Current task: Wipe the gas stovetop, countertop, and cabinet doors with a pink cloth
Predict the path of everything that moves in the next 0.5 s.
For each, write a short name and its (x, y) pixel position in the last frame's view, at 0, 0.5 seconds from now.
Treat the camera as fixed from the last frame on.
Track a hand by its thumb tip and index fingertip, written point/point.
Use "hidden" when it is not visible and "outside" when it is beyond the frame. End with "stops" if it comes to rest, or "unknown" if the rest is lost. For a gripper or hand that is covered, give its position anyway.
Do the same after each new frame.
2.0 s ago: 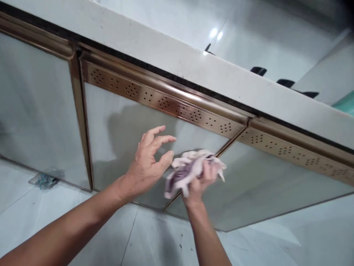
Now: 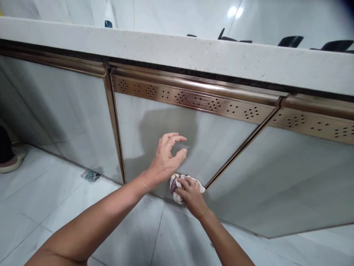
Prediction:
pink and purple cloth: (184, 187) (207, 163)
left hand: (184, 150)/(187, 141) (216, 169)/(202, 142)
right hand: (179, 190)/(176, 189) (207, 168)/(212, 156)

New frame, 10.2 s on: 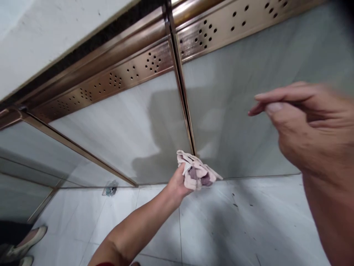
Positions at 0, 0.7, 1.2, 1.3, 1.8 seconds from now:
pink and purple cloth: (197, 172) (166, 154) (266, 69) (293, 57) (228, 89)
left hand: (189, 161)/(193, 161) (176, 153)/(168, 140) (168, 159)/(161, 131) (158, 151)/(157, 129) (152, 125)/(153, 108)
right hand: (268, 106)/(251, 102) (164, 172)/(170, 135) (245, 95)/(307, 35) (258, 85)/(328, 20) (213, 109)/(227, 84)

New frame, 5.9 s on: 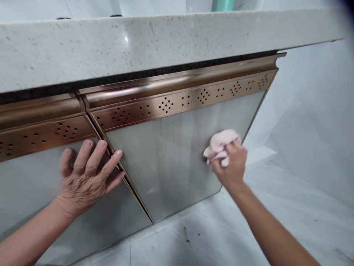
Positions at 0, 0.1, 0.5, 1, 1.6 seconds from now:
pink and purple cloth: hidden (246, 111) (177, 183) (179, 163) (171, 174)

